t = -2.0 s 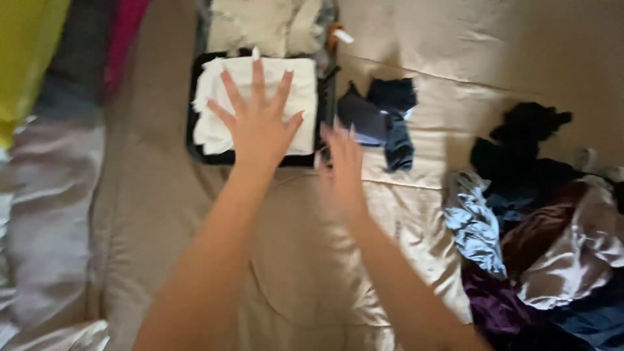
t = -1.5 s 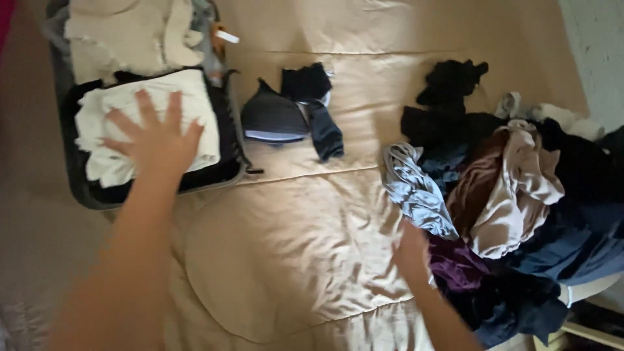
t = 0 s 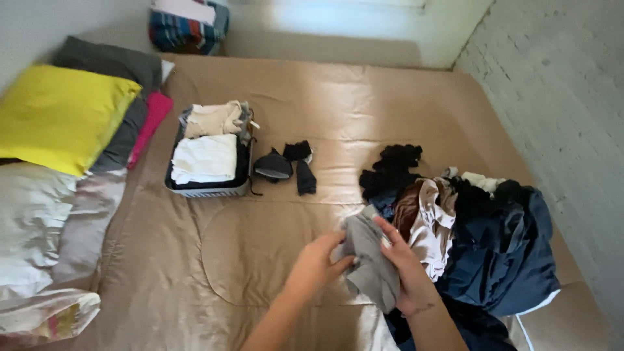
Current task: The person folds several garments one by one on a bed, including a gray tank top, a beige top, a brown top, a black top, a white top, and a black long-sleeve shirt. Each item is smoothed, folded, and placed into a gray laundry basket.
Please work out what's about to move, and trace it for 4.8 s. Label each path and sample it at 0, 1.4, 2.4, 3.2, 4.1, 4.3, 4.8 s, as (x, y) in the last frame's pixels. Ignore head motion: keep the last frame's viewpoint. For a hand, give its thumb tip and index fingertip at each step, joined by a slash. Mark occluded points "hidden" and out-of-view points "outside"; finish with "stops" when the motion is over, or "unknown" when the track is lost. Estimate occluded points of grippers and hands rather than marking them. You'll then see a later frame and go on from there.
gray tank top: (371, 258) (333, 238) (371, 224) (328, 185) (332, 177) (335, 185) (326, 194)
left hand: (352, 260)/(349, 236) (290, 204)/(310, 192) (311, 156)/(319, 143) (253, 180)/(254, 171) (237, 144)/(247, 142) (246, 182)/(247, 185) (233, 159)/(248, 157)
right hand: (380, 241)/(375, 220) (386, 253)/(397, 246) (392, 179)/(378, 153) (406, 179)/(392, 166) (422, 147)/(419, 122) (429, 133)/(415, 134) (428, 146)/(412, 149)

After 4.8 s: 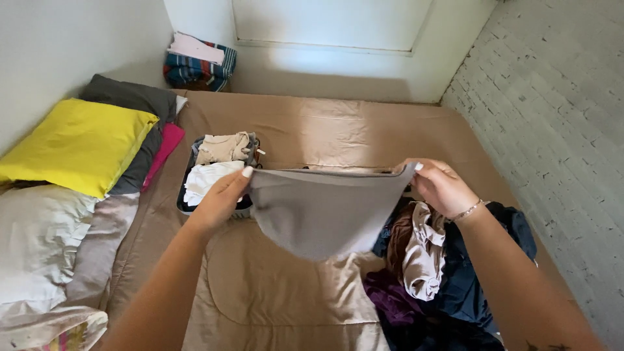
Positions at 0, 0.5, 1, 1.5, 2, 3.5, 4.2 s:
gray tank top: (327, 208) (354, 237) (321, 195) (287, 206) (287, 280) (286, 307) (280, 294)
left hand: (247, 177)/(259, 176) (244, 236)/(229, 234) (224, 208)/(223, 210) (219, 250)/(218, 249) outside/(226, 343) outside outside
right hand: (411, 165)/(398, 167) (418, 168)/(412, 167) (410, 197)/(406, 178) (398, 255)/(385, 234) outside/(350, 338) (251, 267)/(246, 266) (268, 235)/(267, 238)

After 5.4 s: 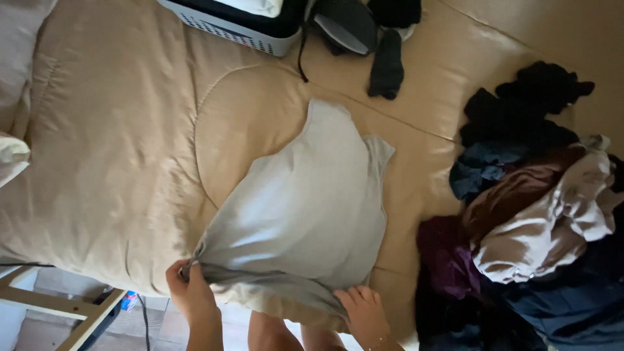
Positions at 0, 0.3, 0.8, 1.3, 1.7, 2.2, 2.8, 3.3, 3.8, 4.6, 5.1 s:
gray tank top: (307, 214) (307, 217) (293, 224) (277, 202) (269, 190) (276, 195) (282, 196) (272, 184) (294, 173) (332, 149) outside
left hand: (195, 267)/(188, 262) (273, 296)/(274, 267) (219, 279)/(186, 273) (172, 212)/(164, 200) (170, 164)/(164, 158) (206, 229)/(202, 218) (256, 275)/(254, 262) (190, 217)/(162, 201) (225, 178)/(218, 172) (325, 138)/(314, 127) outside
right hand: (345, 315)/(336, 294) (337, 327)/(335, 309) (334, 192)/(317, 186) (340, 96)/(337, 87) (334, 101)/(331, 86) (354, 118)/(346, 98) (383, 155)/(397, 153) (260, 248)/(246, 223) (292, 233)/(292, 220) (348, 122)/(361, 133) outside

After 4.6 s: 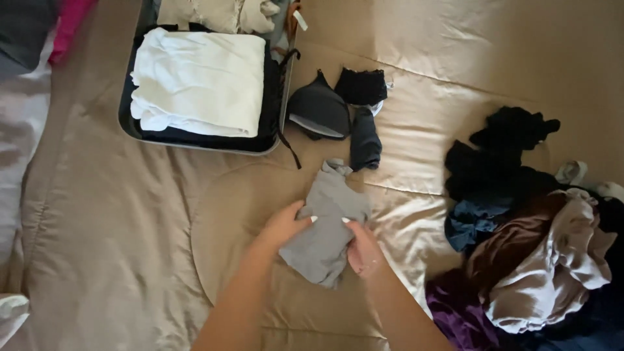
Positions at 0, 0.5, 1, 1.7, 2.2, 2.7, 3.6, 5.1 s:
gray tank top: (327, 226) (224, 81) (214, 74) (217, 79) stops
beige strappy top: (551, 268) (551, 268) (551, 268) (551, 268) (551, 268) (572, 288) outside outside
left hand: (318, 218)/(305, 204) (204, 33)/(206, 25) (255, 86)/(236, 48) (239, 154)/(238, 115) unknown
right hand: (337, 209)/(351, 207) (239, 131)/(239, 109) (280, 183)/(294, 179) outside (528, 281)/(568, 267) (586, 256)/(574, 257) unknown

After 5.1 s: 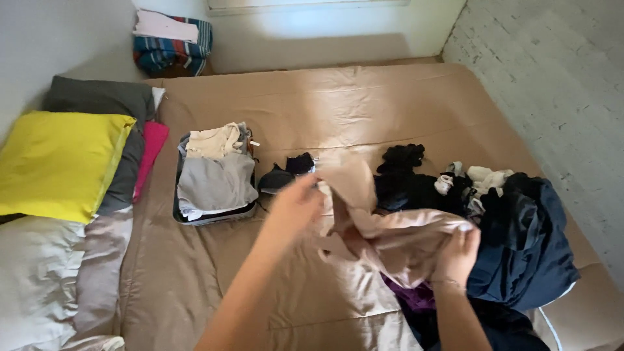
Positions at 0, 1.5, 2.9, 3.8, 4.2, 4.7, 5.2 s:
beige strappy top: (390, 229) (356, 231) (345, 220) (400, 256) (386, 236) (383, 209) (331, 240)
left hand: (324, 202)/(327, 185) (242, 209)/(247, 163) (214, 209)/(217, 178) (338, 237)/(346, 194) (327, 211)/(330, 207) (296, 251)/(283, 243) (285, 232)/(293, 235)
right hand: (459, 229)/(456, 228) (444, 219)/(448, 193) (455, 210)/(432, 222) (454, 199)/(446, 192) (474, 171)/(437, 162) (386, 201)/(374, 191) (411, 256)/(403, 242)

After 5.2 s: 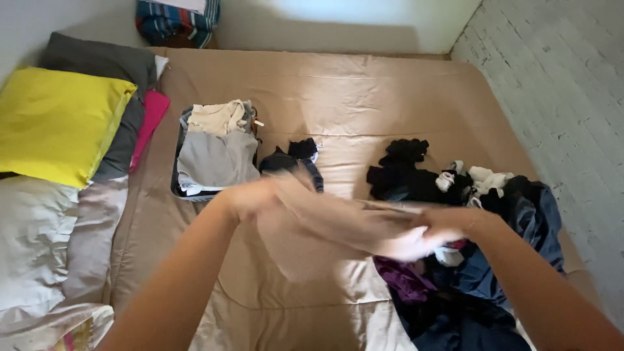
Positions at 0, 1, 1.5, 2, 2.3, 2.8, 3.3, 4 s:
beige strappy top: (336, 226) (352, 202) (357, 185) (353, 181) (364, 204) (330, 220) (329, 203) (338, 195)
left hand: (291, 214)/(298, 217) (319, 233)/(298, 235) (303, 222)/(288, 202) (262, 189)/(268, 195) (277, 200)/(264, 202) (253, 208)/(251, 211) (251, 175)/(258, 190) (246, 197)/(244, 188)
right hand: (415, 248)/(406, 234) (492, 129)/(417, 157) (538, 148)/(468, 127) (525, 181)/(457, 156) (528, 170)/(461, 147) (456, 155)/(421, 168) (448, 170)/(425, 166) (462, 156)/(430, 159)

